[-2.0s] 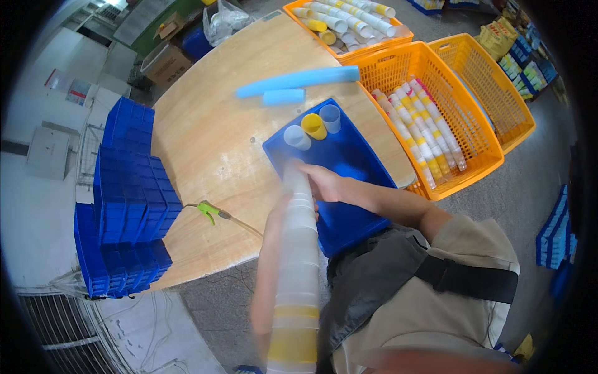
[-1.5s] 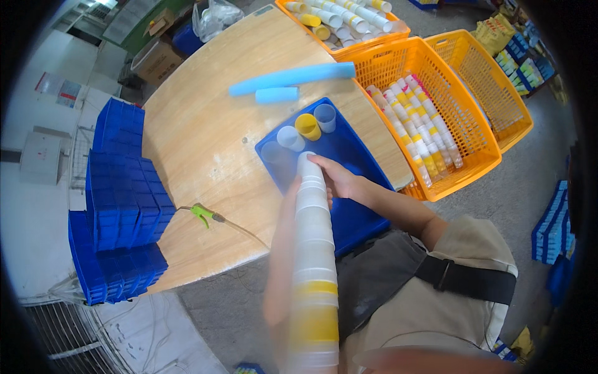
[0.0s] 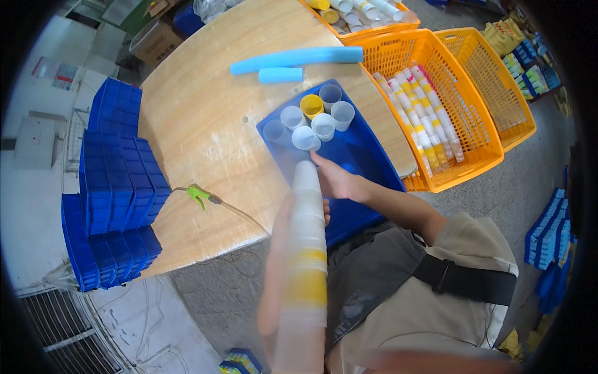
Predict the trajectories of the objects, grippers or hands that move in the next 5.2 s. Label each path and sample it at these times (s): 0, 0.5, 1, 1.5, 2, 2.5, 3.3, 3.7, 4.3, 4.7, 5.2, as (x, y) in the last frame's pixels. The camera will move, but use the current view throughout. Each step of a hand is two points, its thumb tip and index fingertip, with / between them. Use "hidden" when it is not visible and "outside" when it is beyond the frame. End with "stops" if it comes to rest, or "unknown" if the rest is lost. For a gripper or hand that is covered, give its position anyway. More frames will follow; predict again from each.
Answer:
stack of white and yellow cups: (306, 257) (315, 254) (307, 265) (308, 269) (317, 262) (316, 268) (330, 257) (335, 264) (343, 283) (356, 272) (356, 266)
left hand: (293, 193)/(315, 194) (315, 184)/(335, 191) (295, 207)/(320, 206) (303, 215)/(329, 219) (321, 212)/(339, 223) (322, 236)/(332, 243) (326, 237)/(345, 242) (331, 253)/(346, 257) (327, 278)/(344, 272) (343, 264)/(357, 262) (340, 268)/(353, 261)
right hand: (310, 159)/(299, 172) (334, 156)/(320, 170) (321, 166)/(308, 180) (327, 183)/(318, 187) (345, 178)/(332, 189) (335, 194)/(322, 206) (342, 217)/(337, 211) (339, 212)/(328, 220) (352, 245)/(335, 231) (383, 208)/(376, 192) (369, 240)/(359, 230)

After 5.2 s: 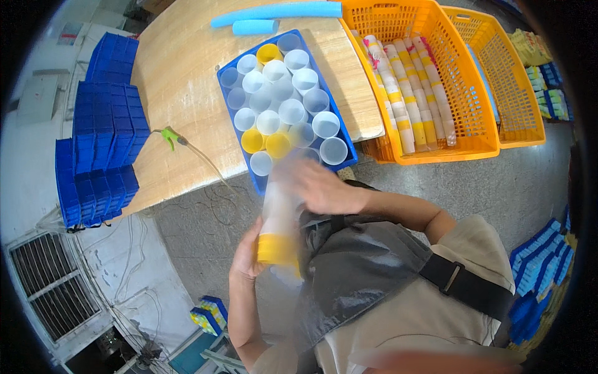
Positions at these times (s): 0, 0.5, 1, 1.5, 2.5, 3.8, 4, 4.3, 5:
stack of white and yellow cups: (280, 220) (266, 236) (252, 251) (305, 129) (282, 165) (216, 225) (184, 184) (210, 137) (213, 154)
blue plastic bin: (286, 112) (286, 112) (286, 112) (286, 112) (250, 278) (278, 279) (278, 279) (278, 279) hidden
blue plastic bin: (86, 128) (86, 128) (86, 128) (86, 128) (86, 128) (86, 128) (86, 128) (86, 128) (69, 105)
left hand: (258, 217)/(282, 215) (256, 247)/(262, 231) (249, 264)/(251, 244) (282, 189)/(295, 187) (286, 298)/(286, 293) (233, 244)/(214, 235) (189, 194)/(177, 188) (208, 149)/(203, 142) (208, 164)/(207, 152)
right hand: (296, 195)/(278, 179) (279, 207)/(257, 192) (270, 184)/(253, 163) (318, 148)/(300, 121) (284, 174)/(283, 149) (216, 232)/(214, 212) (188, 185)/(183, 172) (122, 150)/(114, 143) (62, 104)/(56, 100)

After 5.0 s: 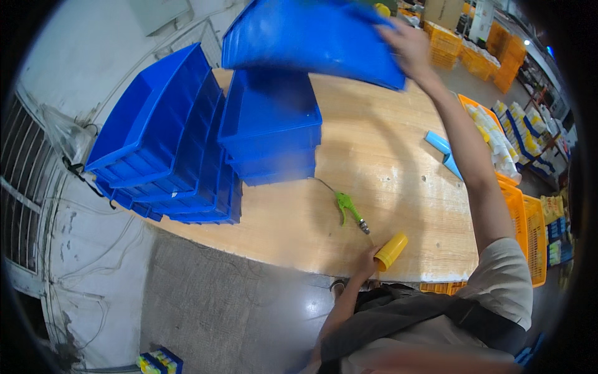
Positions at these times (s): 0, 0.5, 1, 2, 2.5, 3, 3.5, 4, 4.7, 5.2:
stack of white and yellow cups: (391, 252) (380, 242) (422, 233) (461, 212) hidden hidden hidden hidden hidden hidden
blue plastic bin: (313, 39) (501, 131) (475, 245) (460, 243) (460, 243) (466, 244) (477, 244) stops
stack of white and yellow cups: (484, 248) (484, 248) (484, 248) (484, 248) (484, 248) (466, 244) (499, 232) (499, 217) (450, 303) (469, 289)
left hand: (377, 258)/(380, 246) (364, 250)/(366, 243) (414, 242)/(413, 243) (459, 206)/(457, 202) (455, 199)/(442, 199) (483, 264)/(474, 260) (498, 252)/(496, 242) (520, 230)/(528, 221) (490, 248)/(488, 255) (489, 233)/(486, 239)
right hand: (375, 38)/(374, 24) (534, 191)/(527, 182) (481, 288)/(491, 287) (474, 202)/(461, 200) (500, 240)/(497, 238) (466, 282)/(467, 280) (495, 272)/(496, 267) (501, 273)/(509, 261) (486, 230)/(472, 235) (477, 217)/(467, 221)

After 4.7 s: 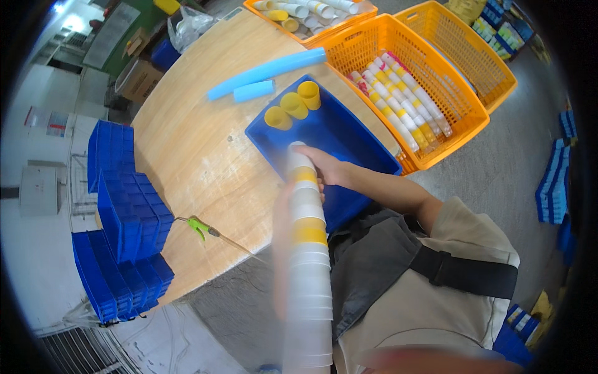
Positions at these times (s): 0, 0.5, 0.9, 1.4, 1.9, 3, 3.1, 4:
stack of white and yellow cups: (306, 252) (298, 238) (322, 226) (318, 232) (323, 252) stops
left hand: (290, 177)/(310, 176) (272, 165)/(290, 163) (297, 145)/(317, 149) (288, 157)/(304, 161) (289, 184)/(311, 182) (303, 172)/(325, 175) (306, 180)/(325, 184) (317, 194)/(334, 196)
right hand: (294, 145)/(290, 159) (284, 134)/(272, 152) (312, 121)/(300, 139) (304, 127)/(295, 140) (297, 164)/(290, 175) (322, 143)/(310, 161) (314, 148)/(305, 167) (348, 146)/(334, 164)

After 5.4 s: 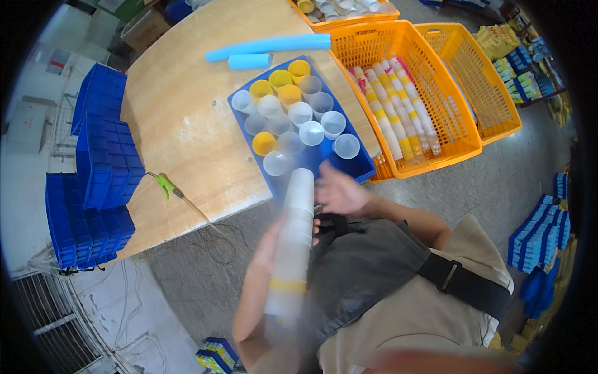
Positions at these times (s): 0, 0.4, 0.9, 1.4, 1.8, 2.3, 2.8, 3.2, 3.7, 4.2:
stack of white and yellow cups: (292, 243) (305, 253) (308, 266) (313, 245) (303, 229) (301, 237) (287, 242) (263, 263) (275, 211) (317, 87)
left hand: (283, 210)/(307, 214) (290, 223)/(312, 226) (296, 246)/(312, 247) (306, 227)/(325, 228) (294, 213)/(312, 218) (292, 223)/(309, 225) (285, 246)/(285, 231) (260, 267)/(270, 245) (257, 241)/(274, 219) (312, 184)/(315, 184)
right hand: (328, 160)/(314, 172) (304, 180)/(292, 196) (282, 183)/(278, 195) (338, 196)/(326, 182) (327, 203)/(311, 187) (317, 207)/(299, 193) (307, 218)/(290, 196) (292, 193)/(288, 154) (294, 229)/(275, 196) (326, 105)/(326, 83)

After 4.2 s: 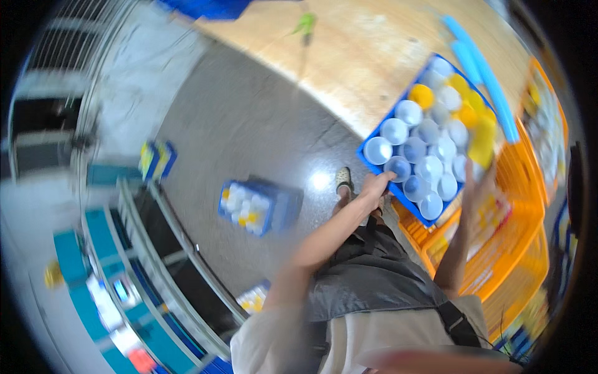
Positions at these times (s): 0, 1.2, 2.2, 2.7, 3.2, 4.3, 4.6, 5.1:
blue plastic bin: (430, 140) (225, 207) hidden hidden hidden hidden hidden hidden
stack of white and yellow cups: (481, 145) (251, 150) (250, 71) (249, 73) (286, 30) hidden hidden hidden
blue plastic bin: hidden hidden outside outside (395, 104) (384, 102) (384, 102) (397, 106)
left hand: (388, 171)/(387, 173) (243, 221)/(250, 217) (219, 85)/(249, 72) (235, 70)/(239, 71) (275, 35)/(274, 34) (395, 51)/(398, 52) (399, 47)/(392, 44) (424, 127)/(416, 112)
right hand: (469, 160)/(487, 152) (256, 169)/(253, 140) outside outside (345, 155)/(359, 150) (434, 76)/(423, 77) (457, 147)/(449, 139) (445, 263)/(446, 267)

